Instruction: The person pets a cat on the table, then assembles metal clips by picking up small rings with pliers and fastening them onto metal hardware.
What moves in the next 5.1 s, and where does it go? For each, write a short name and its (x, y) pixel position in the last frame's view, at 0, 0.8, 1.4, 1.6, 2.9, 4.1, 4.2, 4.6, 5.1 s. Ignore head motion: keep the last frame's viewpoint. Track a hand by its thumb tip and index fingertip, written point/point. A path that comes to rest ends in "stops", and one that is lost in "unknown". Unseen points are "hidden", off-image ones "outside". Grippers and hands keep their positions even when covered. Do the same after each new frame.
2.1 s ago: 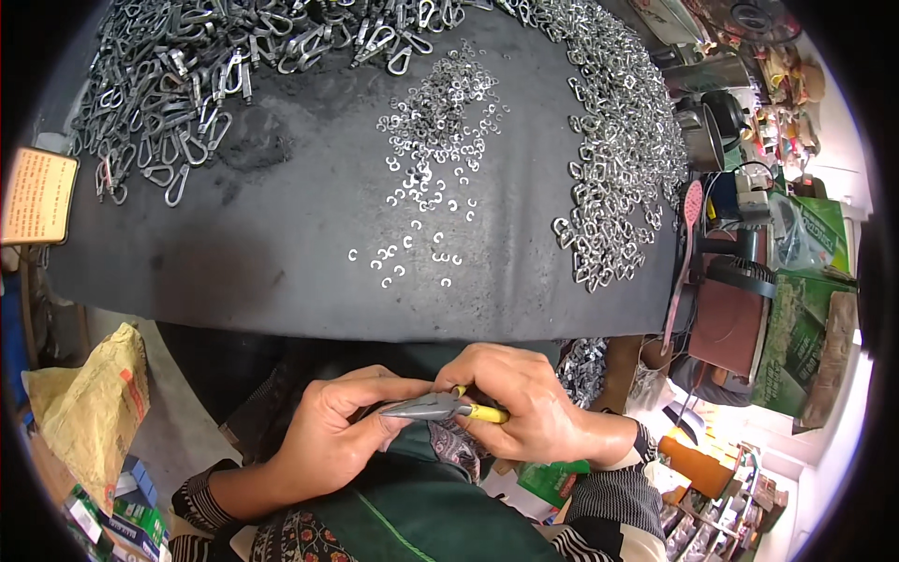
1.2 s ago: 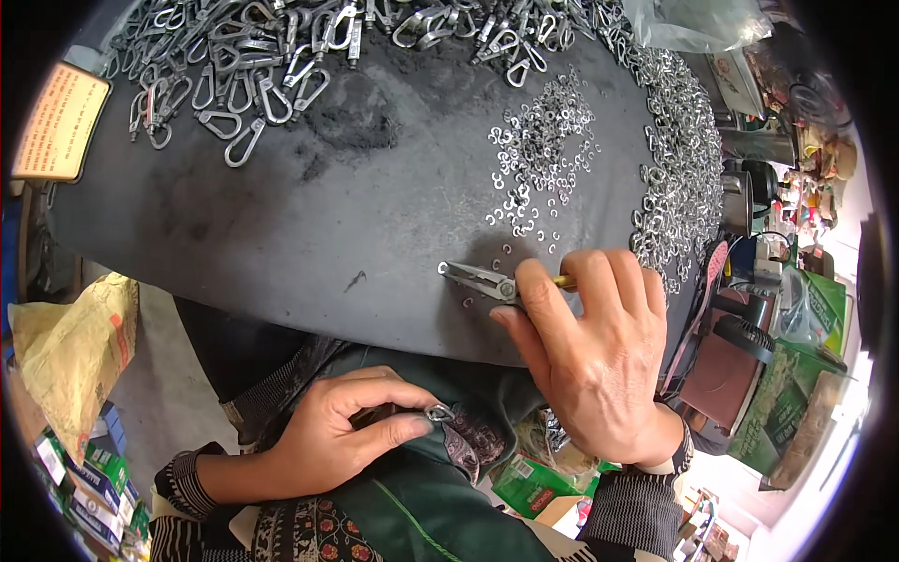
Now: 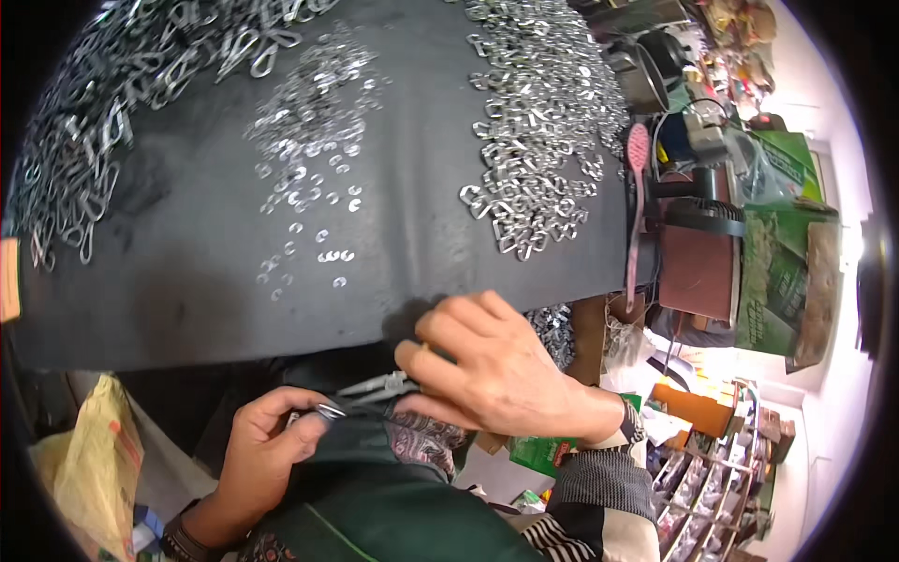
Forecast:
yellow-handled needle-nose pliers: (393, 384) (397, 382) (404, 228) (405, 210) (385, 349) (491, 214) (480, 209) (450, 325) (495, 359)
metal snap hook: (323, 412) (333, 397) (332, 412) (349, 428) (316, 392) hidden hidden hidden hidden
metal snap hook: hidden hidden hidden hidden hidden (42, 241) (41, 257) (318, 402) (321, 384)
metal swivel D-ring: hidden hidden (354, 408) (375, 424) (335, 387) hidden hidden hidden hidden
metal swivel D-ring: hidden hidden hidden hidden hidden hidden hidden (406, 334) (424, 363)
left hand: (323, 435)/(333, 415) (341, 397)/(355, 363) (338, 427)/(348, 405) (361, 442)/(370, 417) (315, 400)/(324, 381) (23, 235)/(34, 206) (20, 257)/(35, 229) (290, 393)/(323, 396) (319, 394)/(335, 364)
right hand: (421, 398)/(417, 364) (399, 395)/(378, 367) (422, 254)/(422, 200) (428, 222)/(419, 181) (388, 367)/(383, 303) (484, 224)/(495, 203) (489, 220)/(499, 203) (413, 342)/(417, 329) (414, 369)/(426, 355)

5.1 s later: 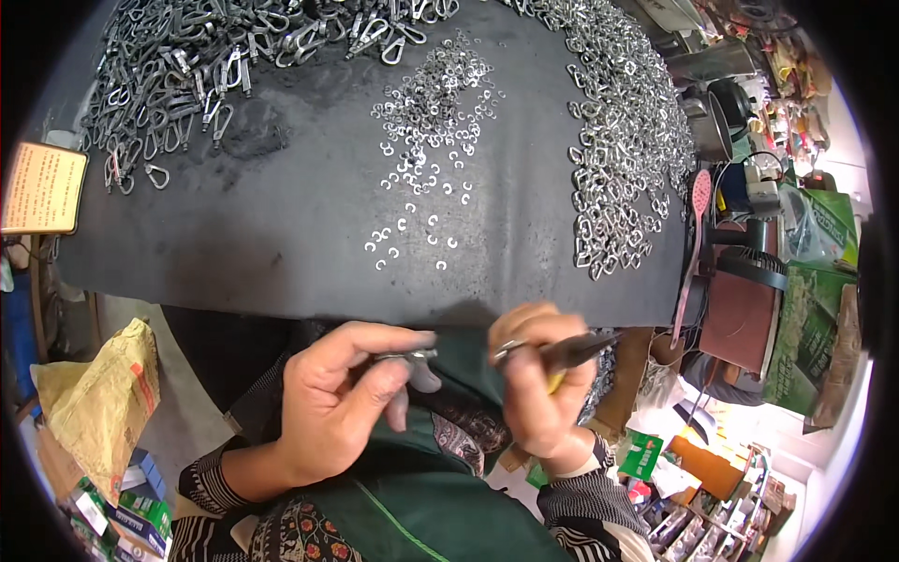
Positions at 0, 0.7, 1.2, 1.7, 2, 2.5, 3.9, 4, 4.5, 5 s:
yellow-handled needle-nose pliers: (569, 354) (503, 230) (486, 220) (494, 339) (499, 349) (579, 281) (519, 218) (520, 218) (530, 176) (528, 165)
metal snap hook: (407, 354) (398, 391) (412, 396) (408, 367) (412, 373) hidden hidden hidden hidden hidden
metal snap hook: hidden hidden hidden hidden hidden (329, 354) (423, 399) (420, 401) (416, 410) (416, 407)
metal swivel D-ring: (506, 350) (423, 387) (432, 398) (431, 366) (435, 378) hidden hidden hidden hidden hidden
left hand: (404, 364)/(424, 337) (396, 402)/(419, 381) (408, 404)/(424, 391) (407, 377)/(419, 361) (422, 384)/(427, 373) (341, 358)/(351, 328) (433, 409)/(443, 394) (433, 414)/(444, 397) (419, 422)/(436, 401) (417, 420)/(432, 398)
right hand: (493, 355)/(510, 342) (515, 250)/(522, 200) (512, 228)/(511, 197) (491, 350)/(507, 298) (495, 359)/(512, 316) (569, 293)/(588, 278) (522, 243)/(544, 214) (524, 244)/(544, 220) (542, 198)/(553, 168) (545, 182)/(547, 149)

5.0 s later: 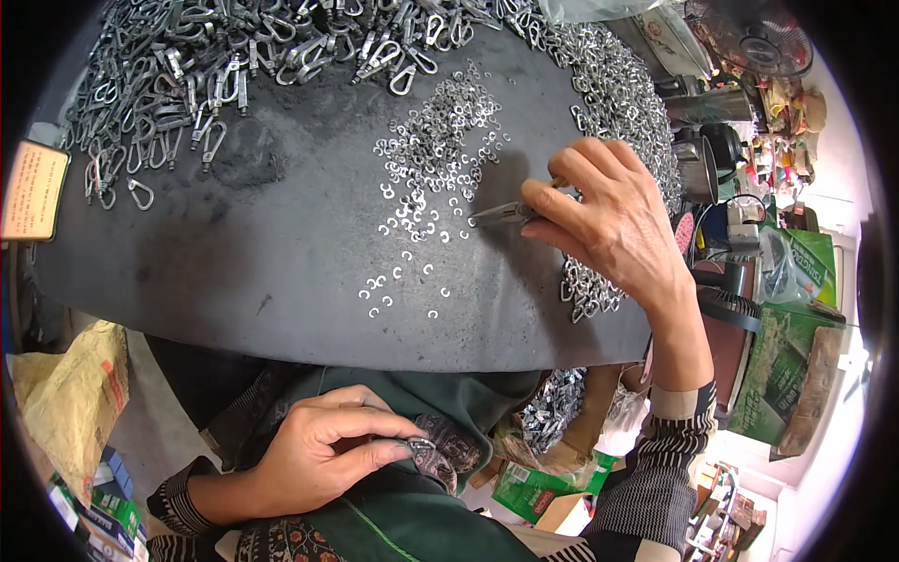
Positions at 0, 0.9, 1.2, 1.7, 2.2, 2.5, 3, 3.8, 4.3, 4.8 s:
yellow-handled needle-nose pliers: (523, 211) (438, 393) (446, 399) (576, 272) (631, 259) (560, 306) (537, 305) (539, 314) (540, 318) (541, 322)
metal snap hook: (399, 443) (347, 410) (386, 394) hidden hidden hidden hidden hidden hidden hidden
handful of metal snap hooks: hidden hidden hidden (219, 83) (183, 58) (144, 244) (133, 16) (172, 89) (206, 139) (228, 158)
metal swivel D-ring: (420, 444) (373, 413) (395, 396) hidden hidden hidden hidden hidden hidden hidden
left hand: (400, 455)/(415, 434) (353, 427)/(361, 405) (213, 104)/(265, 62) (209, 117)/(218, 98) (181, 79)/(191, 47) (119, 246)/(142, 207) (135, 26)/outside (300, 91)/(325, 76) (206, 152)/(205, 136) (215, 183)/(223, 163)
right hand: (537, 227)/(545, 198) (435, 400)/(456, 365) (448, 417)/(462, 392) (581, 281)/(595, 267) (625, 263)/(632, 254) (563, 316)/(564, 295) (539, 316)/(550, 295) (538, 322)/(553, 302) (537, 325)/(551, 302) (539, 329)/(554, 308)

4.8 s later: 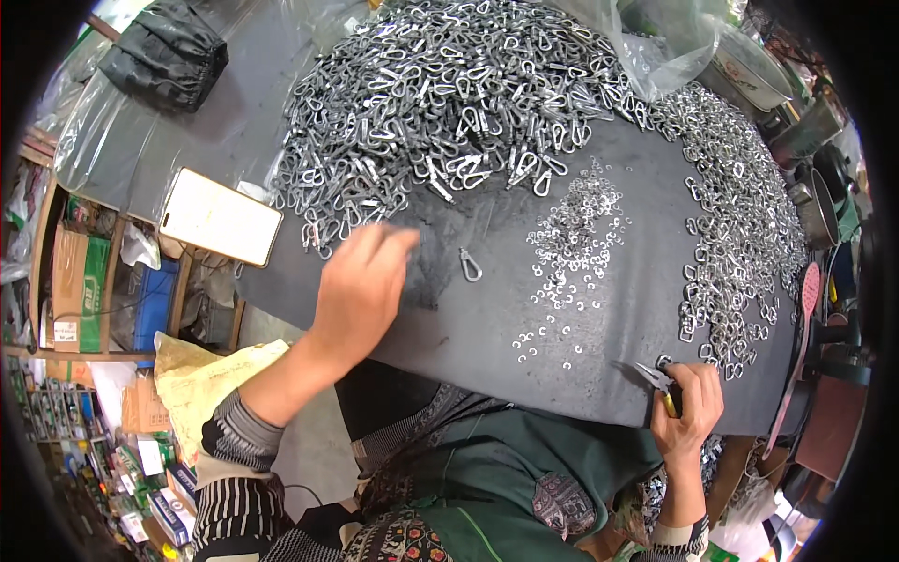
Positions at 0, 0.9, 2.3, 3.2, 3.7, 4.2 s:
yellow-handled needle-nose pliers: (663, 385) (656, 383) (656, 390) (643, 404) (474, 312) (616, 294)
handful of metal snap hooks: (412, 242) (453, 170) (418, 244) (439, 274) (395, 262) (344, 264)
metal snap hook: (469, 266) (469, 266) (469, 266) (469, 266) (452, 291) hidden
left hand: (403, 258)/(408, 245) (439, 183)/(448, 173) (408, 251)/(417, 238) (429, 275)/(433, 263) (396, 282)/(399, 264) (346, 284)/(344, 273)
right hand: (663, 393)/(674, 371) (658, 390)/(669, 368) (653, 394)/(666, 372) (640, 395)/(652, 373) (495, 305)/(501, 297) (619, 303)/(616, 279)

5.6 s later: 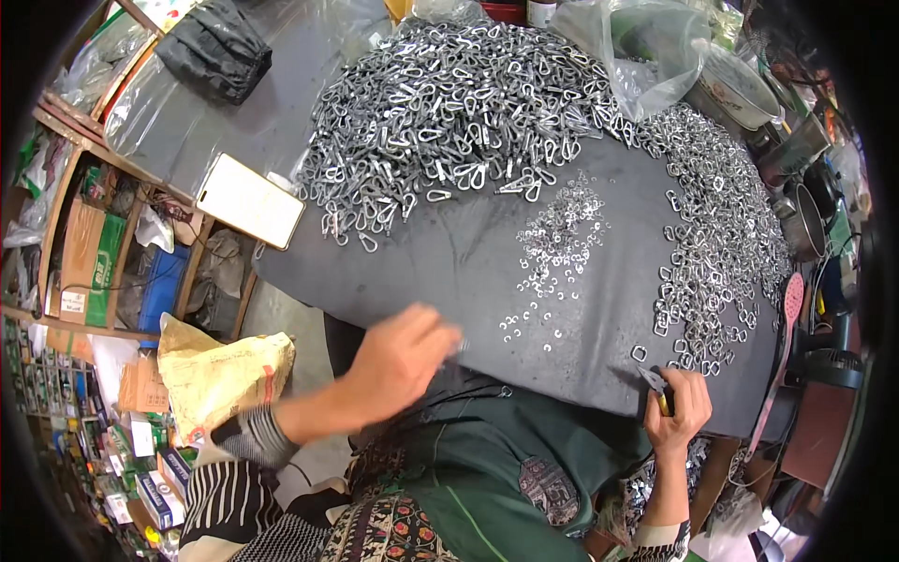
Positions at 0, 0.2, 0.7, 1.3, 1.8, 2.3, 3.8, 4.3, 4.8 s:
yellow-handled needle-nose pliers: (659, 388) (654, 371) (660, 376) (661, 373) (659, 340) (650, 381) (569, 436) (602, 352) (581, 340)
handful of metal snap hooks: (455, 347) (465, 214) (437, 211) (415, 358) (419, 375) hidden hidden hidden hidden
metal snap hook: hidden hidden hidden hidden hidden hidden (519, 421) (480, 421) (482, 418)
metal swivel D-ring: (639, 353) (639, 353) (639, 353) (639, 353) hidden hidden (526, 411) (497, 415) (496, 412)
left hand: (445, 343)/(451, 331) (459, 219)/(460, 210) (433, 221)/(438, 199) (415, 349)/(423, 341) (416, 365)/(430, 354) (415, 268)/(425, 258) (508, 426)/(527, 413) (483, 421)/(494, 425) (483, 424)/(496, 422)
right hand: (653, 390)/(665, 372) (649, 377)/(661, 360) (656, 382)/(667, 366) (657, 375)/(665, 360) (656, 347)/(661, 333) (649, 385)/(655, 366) (533, 434)/(541, 418) (600, 373)/(615, 343) (592, 357)/(593, 324)

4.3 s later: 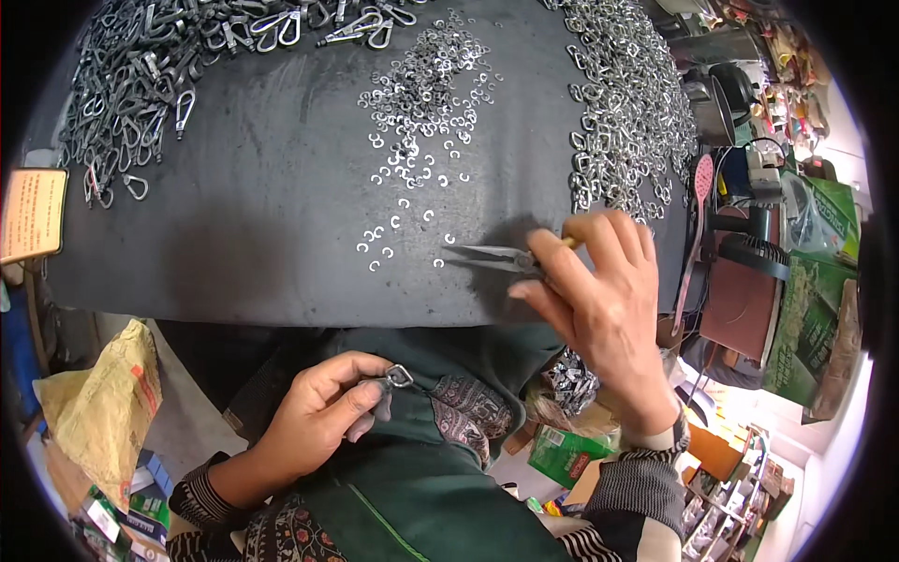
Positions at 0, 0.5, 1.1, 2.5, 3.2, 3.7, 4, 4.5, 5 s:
yellow-handled needle-nose pliers: (523, 260) (491, 247) (502, 345) (634, 189) (514, 291) (527, 301) (487, 341) (503, 177) (504, 295)
metal snap hook: (377, 382) (380, 383) (403, 373) hidden hidden hidden hidden hidden hidden
metal snap hook: hidden hidden hidden (386, 375) (405, 359) (439, 332) (420, 346) (414, 397) (399, 334)
metal swivel D-ring: (399, 375) (407, 380) (437, 373) hidden hidden hidden hidden hidden hidden
metal swivel D-ring: hidden hidden hidden hidden (477, 307) (466, 319) (457, 350) (442, 398) (424, 331)
small C-shaped metal ring: (438, 263) (434, 261) (421, 367) hidden hidden hidden hidden hidden hidden
small C-shaped metal ring: hidden hidden hidden hidden hidden hidden hidden (446, 184) (408, 326)
left hand: (381, 383)/(395, 379) (386, 393)/(399, 381) (406, 383)/(425, 364) (388, 384)/(406, 369) (413, 373)/(419, 343) (436, 348)/(456, 306) (420, 361)/(444, 326) (414, 407)/(434, 384) (397, 338)/(421, 318)
right hand: (523, 287)/(543, 247) (510, 268)/(511, 225) (508, 353)/(528, 306) (622, 197)/(631, 192) (467, 317)/(477, 290) (469, 325)/(474, 303) (470, 351)/(481, 317) (517, 197)/(526, 163) (511, 308)/(529, 253)

